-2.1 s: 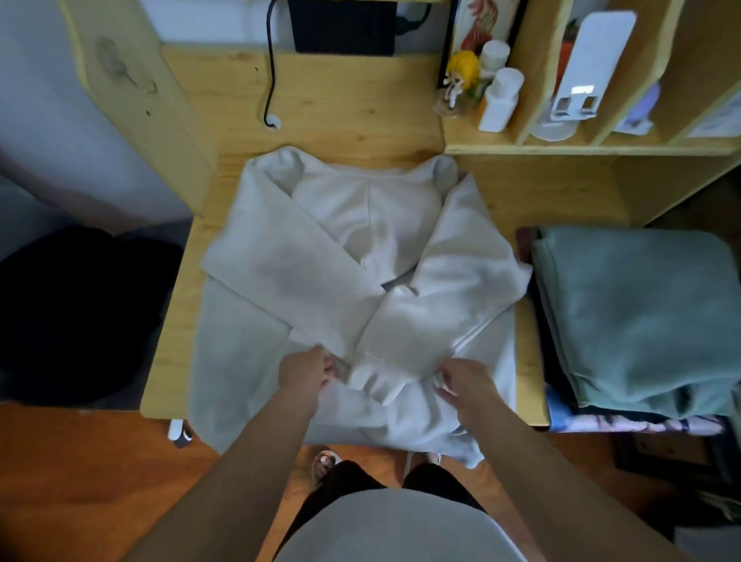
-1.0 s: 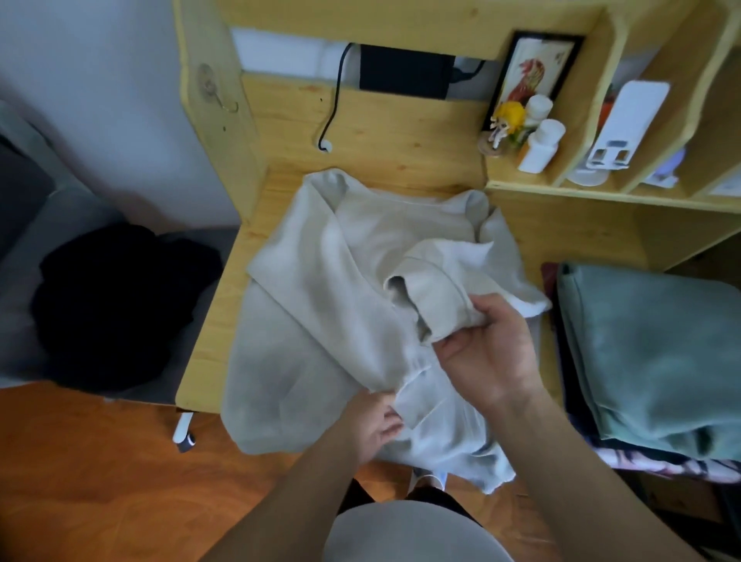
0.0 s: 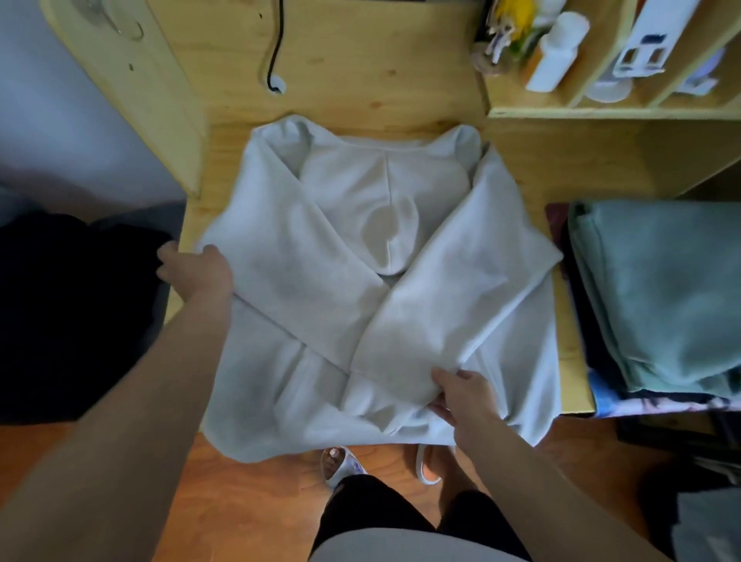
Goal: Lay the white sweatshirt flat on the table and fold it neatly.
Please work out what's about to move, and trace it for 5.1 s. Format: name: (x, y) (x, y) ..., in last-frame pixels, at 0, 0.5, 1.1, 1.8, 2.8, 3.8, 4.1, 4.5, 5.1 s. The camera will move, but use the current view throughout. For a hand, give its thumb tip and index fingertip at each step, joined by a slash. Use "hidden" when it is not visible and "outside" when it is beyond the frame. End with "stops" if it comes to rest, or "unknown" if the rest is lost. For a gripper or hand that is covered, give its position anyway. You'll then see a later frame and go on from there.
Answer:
white hooded sweatshirt: (382, 295) (375, 286) (394, 284) (378, 292) (360, 301) (376, 280) (376, 284) (366, 299) (377, 366)
left hand: (207, 253)/(199, 245) (359, 303)/(348, 292) (363, 252)/(354, 232) (359, 329)/(330, 302) (326, 346)/(301, 318) (215, 373)/(181, 357) (179, 375)/(184, 392) (167, 409)/(167, 393) (170, 486)/(177, 471)
right hand: (432, 372)/(438, 374) (478, 346)/(473, 344) (493, 311)/(504, 272) (483, 299)/(493, 261) (450, 330)/(458, 298) (472, 363)/(479, 348) (463, 429)/(457, 429) (511, 421)/(495, 405) (535, 474)/(536, 468)

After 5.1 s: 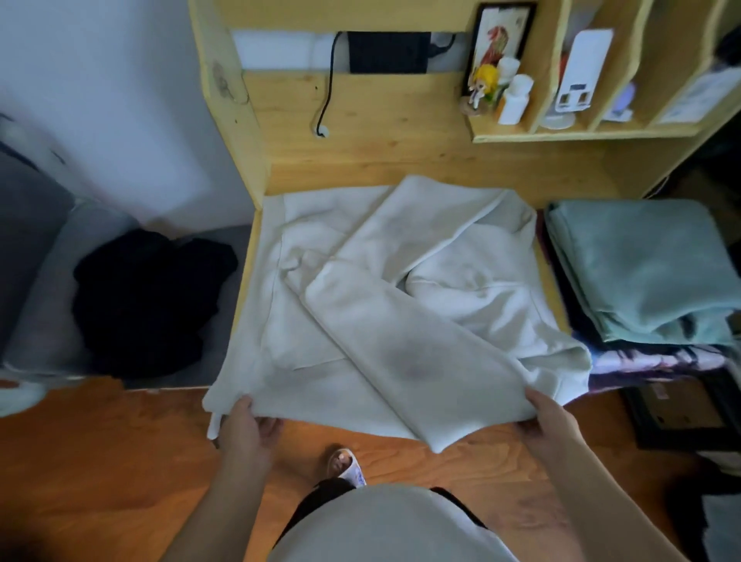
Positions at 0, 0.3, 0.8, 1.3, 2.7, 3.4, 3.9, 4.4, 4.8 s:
white hooded sweatshirt: (399, 311) (419, 354) (432, 328) (398, 279) (401, 286) (393, 291) (393, 281) stops
left hand: (252, 393)/(253, 392) (247, 469)/(257, 455) (236, 385)/(245, 385) (310, 232)/(307, 233) (292, 241)/(286, 244) (388, 292)/(379, 269) (366, 255)/(360, 234) (415, 270)/(405, 242) (341, 299)/(332, 273)
right hand: (523, 389)/(526, 390) (558, 428)/(562, 428) (585, 332)/(576, 326) (485, 218)/(482, 224) (418, 213)/(422, 217) (485, 236)/(498, 225) (477, 254)/(490, 239) (390, 227)/(396, 210) (386, 231)/(398, 216)

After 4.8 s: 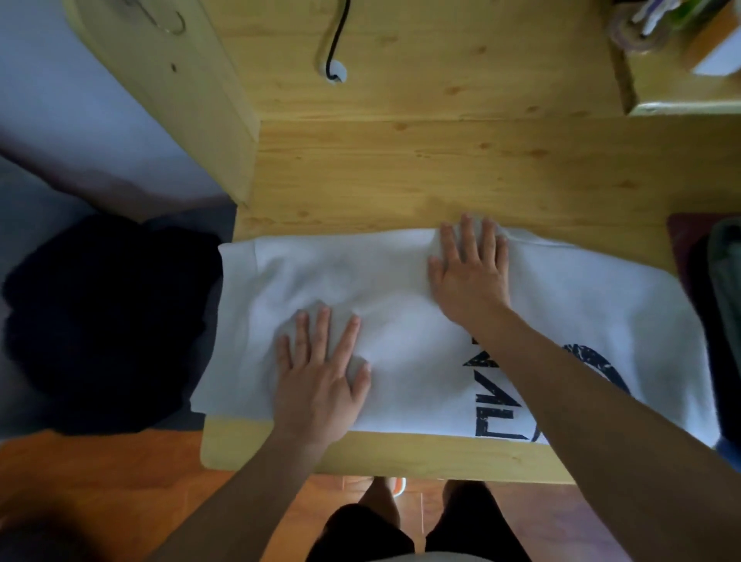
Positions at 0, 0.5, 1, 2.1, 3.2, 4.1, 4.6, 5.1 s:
white hooded sweatshirt: (446, 336) (437, 342) (438, 352) (599, 378) (714, 428) (651, 473) outside hidden
left hand: (362, 367)/(349, 320) (319, 366)/(315, 334) (237, 401)/(241, 410) (608, 454)/(596, 398) (513, 418)/(501, 359) (532, 442)/(511, 440) (483, 501)/(477, 496) outside
right hand: (436, 255)/(454, 224) (413, 363)/(426, 321) (384, 388)/(400, 343) (723, 333)/(643, 333) (669, 380)/(657, 365) (630, 443)/(653, 395) (633, 523)/(613, 494) outside

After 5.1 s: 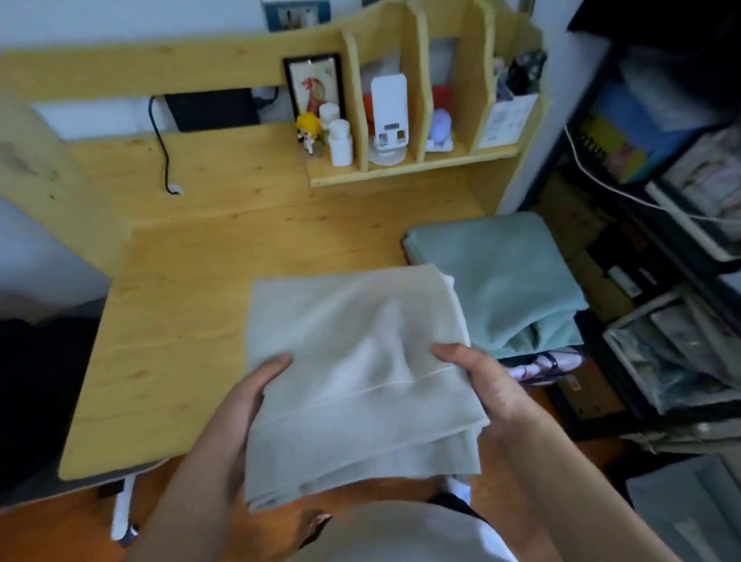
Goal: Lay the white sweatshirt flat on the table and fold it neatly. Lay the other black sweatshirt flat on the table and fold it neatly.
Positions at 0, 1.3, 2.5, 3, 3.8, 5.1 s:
white hooded sweatshirt: (361, 380) (663, 121) hidden hidden hidden hidden
black hooded sweatshirt: (41, 400) (41, 400) (41, 400) (41, 400) outside (265, 294)
left hand: (310, 351)/(334, 358) (478, 235)/(456, 215) (80, 561)/(84, 542) outside outside outside
right hand: (428, 354)/(413, 354) (501, 219)/(507, 200) (176, 407)/(175, 375) outside/(2, 413) outside/(2, 426) outside/(88, 15)

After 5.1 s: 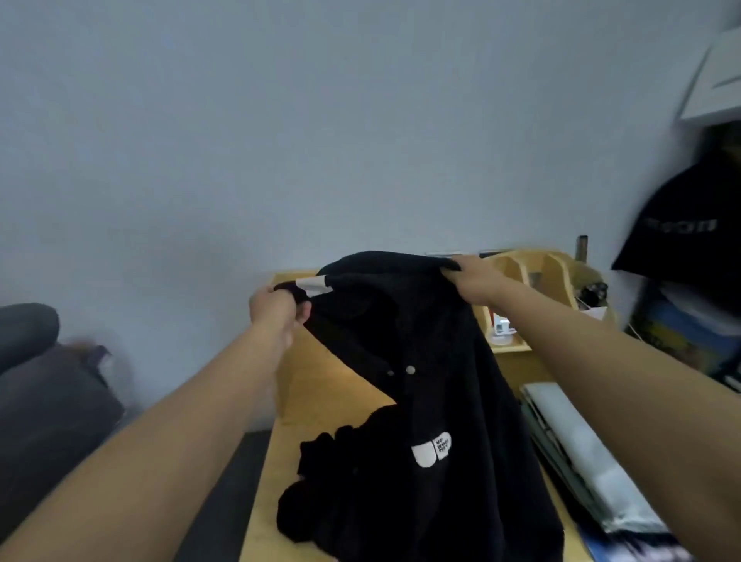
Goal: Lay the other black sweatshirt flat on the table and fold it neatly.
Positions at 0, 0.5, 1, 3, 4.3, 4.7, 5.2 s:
black hooded sweatshirt: (440, 429) (449, 431) (460, 441) (421, 391) (379, 462) (381, 473) (402, 466)
left hand: (291, 302)/(297, 290) (429, 445)/(455, 398) (424, 418)/(392, 347) (320, 267)/(321, 271) (360, 365)/(350, 351) (409, 518)/(401, 478) (478, 520)/(451, 489)
right hand: (441, 267)/(438, 282) (477, 278)/(464, 273) (512, 280)/(492, 278) (515, 256)/(500, 247) (413, 365)/(418, 349) (514, 510)/(523, 469) (589, 401)/(573, 380)

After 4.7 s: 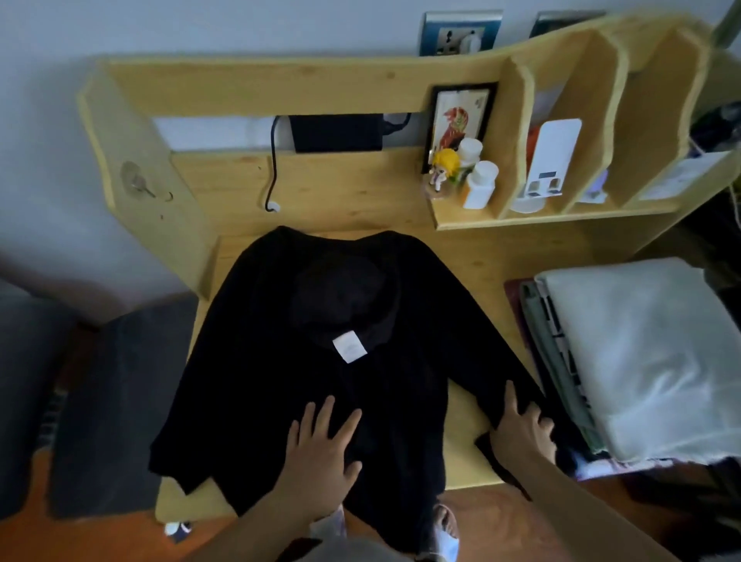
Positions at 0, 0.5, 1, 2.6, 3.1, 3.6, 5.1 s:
black hooded sweatshirt: (336, 371) (376, 385) (391, 389) (377, 401) (390, 412) (397, 393) (383, 372)
left hand: (361, 456)/(355, 403) (448, 458)/(418, 411) (425, 478)/(416, 432) (250, 555)/(248, 560) unknown
right hand: (492, 429)/(513, 382) (647, 324)/(631, 285) (683, 346)/(691, 349) (511, 496)/(515, 494) (571, 472)/(564, 467) (442, 425)/(438, 383) (427, 373)/(444, 341)

